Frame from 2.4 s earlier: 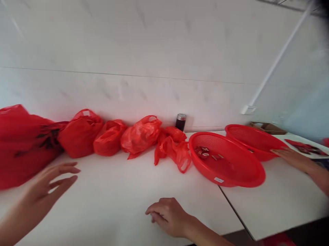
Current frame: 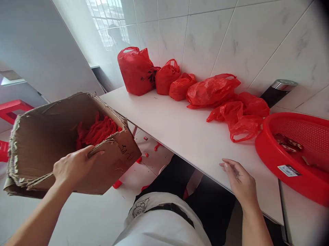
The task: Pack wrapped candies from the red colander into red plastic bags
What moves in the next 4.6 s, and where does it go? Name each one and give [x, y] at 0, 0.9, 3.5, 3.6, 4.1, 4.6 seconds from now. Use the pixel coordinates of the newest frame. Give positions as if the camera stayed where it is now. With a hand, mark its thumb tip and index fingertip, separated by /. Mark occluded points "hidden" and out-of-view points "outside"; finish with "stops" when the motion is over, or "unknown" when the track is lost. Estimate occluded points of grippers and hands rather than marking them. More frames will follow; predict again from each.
thin red plastic bag: [243, 125] [243, 125] [217, 131] [214, 135] [206, 137] [195, 134]
left hand: [103, 149]/[95, 152] [103, 152]/[95, 156] [206, 130]/[199, 119] [208, 131]/[200, 119] [210, 132]/[210, 138] [184, 114]/[184, 119]
right hand: [226, 164]/[223, 162] [225, 163]/[223, 161] [215, 139]/[210, 133] [209, 146]/[204, 139] [220, 141]/[216, 136] [217, 142]/[215, 134]

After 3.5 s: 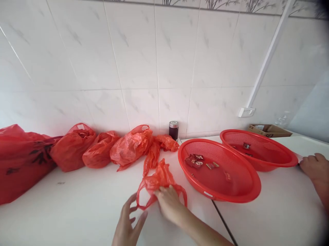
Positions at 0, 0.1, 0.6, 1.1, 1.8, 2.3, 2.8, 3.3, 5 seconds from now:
thin red plastic bag: [159, 183] [158, 193] [152, 207] [138, 216] [148, 228] [153, 214] [156, 215] [160, 216] hidden
bunch of dark red wrapped candies: [195, 161] [195, 161] [195, 161] [195, 161] [195, 161] [195, 161] [194, 161] [198, 159] [163, 213]
left hand: [145, 208]/[135, 192] [148, 205]/[136, 189] [148, 214]/[153, 215] [104, 218]/[110, 220] [136, 228]/[139, 221] [124, 215]/[132, 203] unknown
right hand: [161, 201]/[154, 196] [159, 218]/[152, 211] [164, 211]/[159, 204] [162, 212]/[158, 199] [164, 219]/[160, 208] [182, 232]/[165, 209] [198, 156]/[197, 152] [228, 148]/[225, 147] [209, 167]/[210, 163]

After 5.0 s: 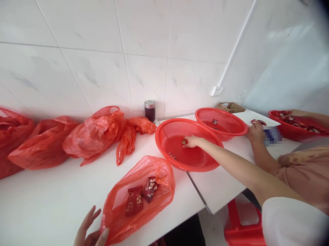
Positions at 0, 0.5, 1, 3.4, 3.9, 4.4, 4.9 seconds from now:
thin red plastic bag: hidden hidden hidden [96, 221] [100, 221] [104, 206] [107, 210]
bunch of red and gold wrapped candies: [185, 142] [174, 146] [154, 155] hidden hidden hidden hidden

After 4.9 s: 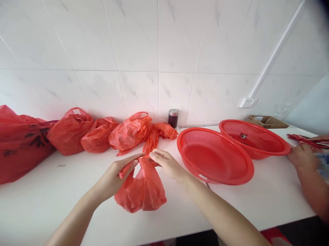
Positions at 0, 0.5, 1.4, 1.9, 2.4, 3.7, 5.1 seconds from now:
left hand: [133, 166]/[143, 157] [109, 189]/[117, 186] [122, 179]/[127, 174] [123, 174]/[126, 175] [134, 184]/[133, 176] [135, 174]/[138, 171] [120, 172]/[120, 169]
right hand: [149, 154]/[153, 163] [164, 156]/[164, 160] [150, 162]/[150, 165] [151, 162]/[151, 162] [156, 159]/[153, 161] [147, 170]/[146, 168] [159, 157]/[155, 161]

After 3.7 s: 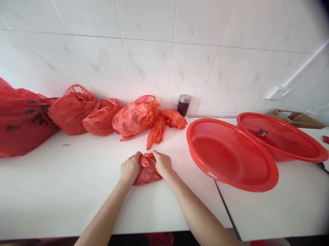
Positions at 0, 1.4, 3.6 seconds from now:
red plastic colander: [280, 137] [280, 137] [288, 114]
left hand: [138, 161]/[142, 158] [122, 160]/[122, 155] unknown
right hand: [151, 158]/[150, 156] [165, 147]/[160, 150] [273, 131]/[272, 132]

